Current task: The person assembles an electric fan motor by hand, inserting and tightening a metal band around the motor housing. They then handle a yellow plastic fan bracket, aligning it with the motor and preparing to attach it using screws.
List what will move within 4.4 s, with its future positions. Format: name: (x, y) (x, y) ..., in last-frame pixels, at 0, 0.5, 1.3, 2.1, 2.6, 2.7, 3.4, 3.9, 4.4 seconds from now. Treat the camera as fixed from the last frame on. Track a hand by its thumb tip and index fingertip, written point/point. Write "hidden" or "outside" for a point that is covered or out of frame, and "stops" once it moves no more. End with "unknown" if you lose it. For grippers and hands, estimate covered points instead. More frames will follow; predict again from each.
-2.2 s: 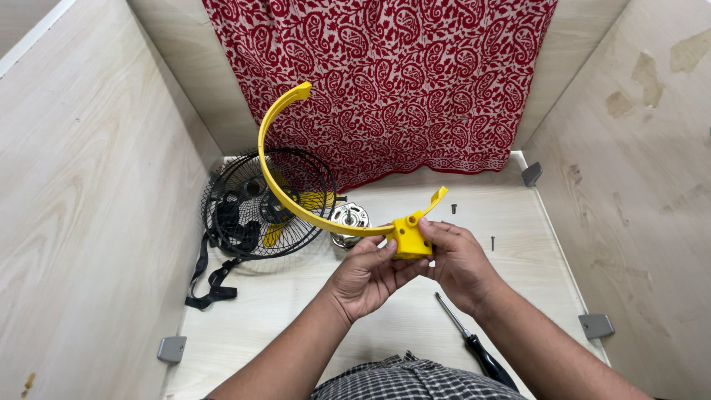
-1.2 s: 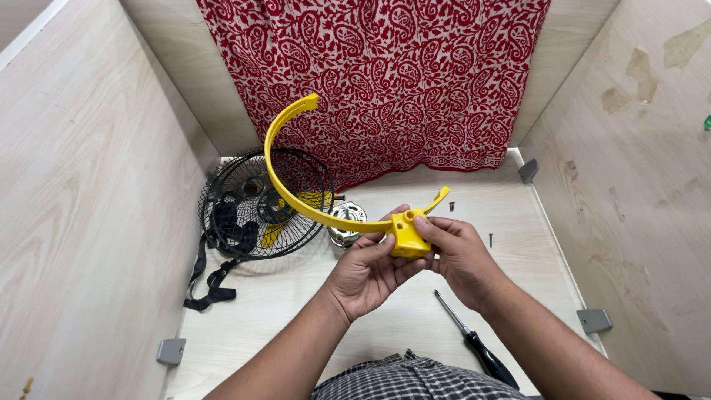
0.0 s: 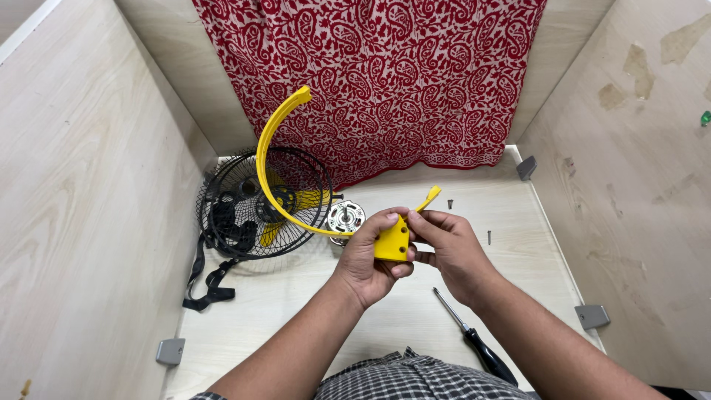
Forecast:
yellow plastic fan bracket: (392, 238) (394, 239) (389, 242) (385, 243) (384, 248) (383, 249) (381, 239) (372, 238) (367, 233)
left hand: (393, 216)/(404, 214) (413, 238)/(402, 218) (408, 243)/(405, 222) (402, 244)/(400, 224) (400, 250)/(400, 228) (400, 250)/(401, 229) (397, 240)/(392, 219) (387, 230)/(381, 215) (335, 198)/(370, 213)
right hand: (415, 213)/(400, 223) (431, 204)/(418, 218) (430, 200)/(417, 207) (432, 191)/(419, 204) (418, 212)/(411, 218) (420, 211)/(413, 216) (401, 234)/(394, 224) (420, 239)/(407, 240) (456, 250)/(456, 249)

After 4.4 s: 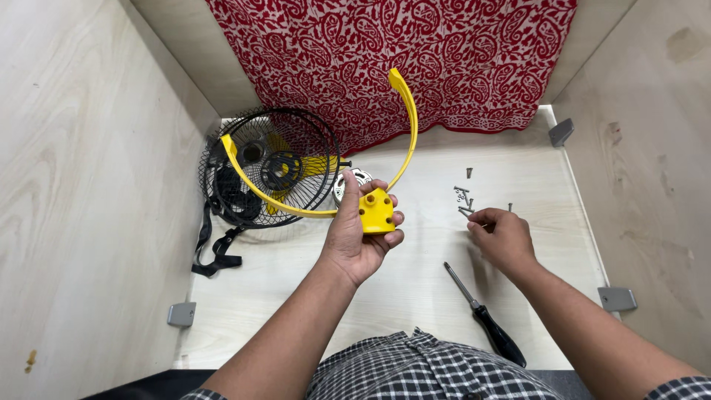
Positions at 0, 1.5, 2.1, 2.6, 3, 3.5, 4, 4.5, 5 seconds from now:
yellow plastic fan bracket: (375, 211) (384, 210) (397, 225) (404, 232) (404, 231) (400, 219) (396, 213) (391, 215) (387, 214)
small metal screw: hidden (446, 208) (426, 204) (426, 213) (421, 221) (431, 196) (422, 201) (410, 207) (409, 207)
left hand: (341, 171)/(380, 189) (356, 170)/(395, 189) (394, 193)/(410, 197) (400, 190)/(419, 207) (389, 187)/(418, 205) (356, 173)/(419, 190) (351, 168)/(412, 185) (382, 176)/(407, 187) (381, 184)/(403, 181)
right hand: (473, 228)/(473, 227) (449, 210)/(434, 202) (431, 206)/(424, 191) (429, 217)/(421, 202) (427, 217)/(417, 201) (432, 199)/(441, 187) (430, 199)/(431, 190) (422, 206)/(419, 198) (421, 208)/(420, 200)

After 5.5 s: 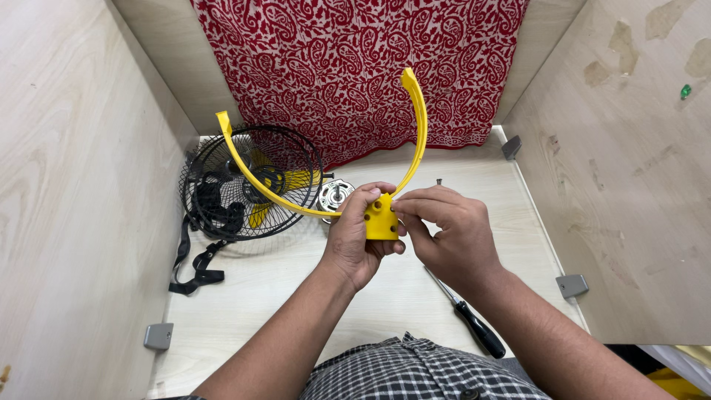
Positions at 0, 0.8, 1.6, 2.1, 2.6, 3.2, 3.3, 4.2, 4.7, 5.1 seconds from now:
yellow plastic fan bracket: (380, 217) (384, 224) (388, 229) (390, 230) (391, 232) (370, 228) (369, 229) (369, 232) (364, 228) (371, 221)
black-handled screwdriver: (462, 308) (462, 308) (462, 308) (462, 308) (462, 308) (462, 308) (462, 308) (456, 277) (452, 275) (450, 262)
small metal screw: (394, 208) hidden hidden hidden hidden (382, 221) (380, 222) (380, 224) (374, 219) hidden
left hand: (377, 192)/(392, 189) (383, 200)/(398, 198) (388, 205)/(401, 204) (390, 206)/(401, 207) (392, 207)/(400, 212) (369, 201)/(380, 207) (366, 199)/(377, 211) (363, 198)/(377, 213) (356, 191)/(370, 210) (390, 211)/(383, 200)
right hand: (404, 214)/(397, 208) (398, 216)/(410, 221) (399, 217)/(404, 234) (399, 210)/(398, 230) (400, 215)/(407, 237) (438, 239)/(441, 255) (443, 245)/(449, 259) (435, 268)/(439, 256) (446, 290)/(457, 267) (455, 277)/(452, 268)

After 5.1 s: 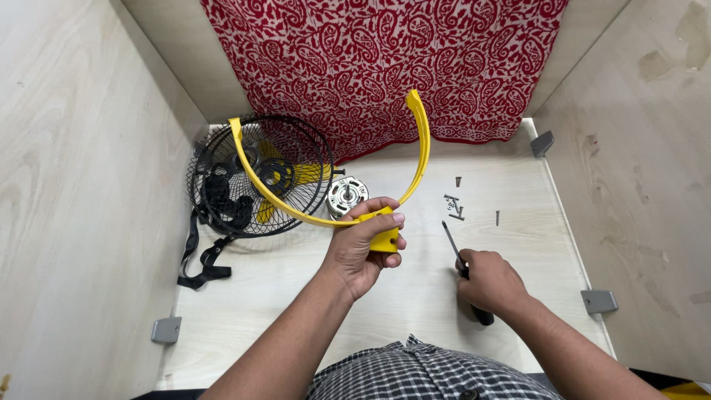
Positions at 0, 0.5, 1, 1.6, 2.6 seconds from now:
black-handled screwdriver: (465, 272) (454, 257) (460, 261) (453, 259) (444, 264)
left hand: (402, 219)/(395, 205) (402, 221)/(394, 202) (401, 217)/(393, 199) (399, 197)/(399, 199) (396, 207)/(396, 203)
right hand: (469, 284)/(465, 273) (447, 265)/(448, 238) (472, 262)/(460, 258) (459, 254)/(454, 256) (449, 256)/(444, 254)

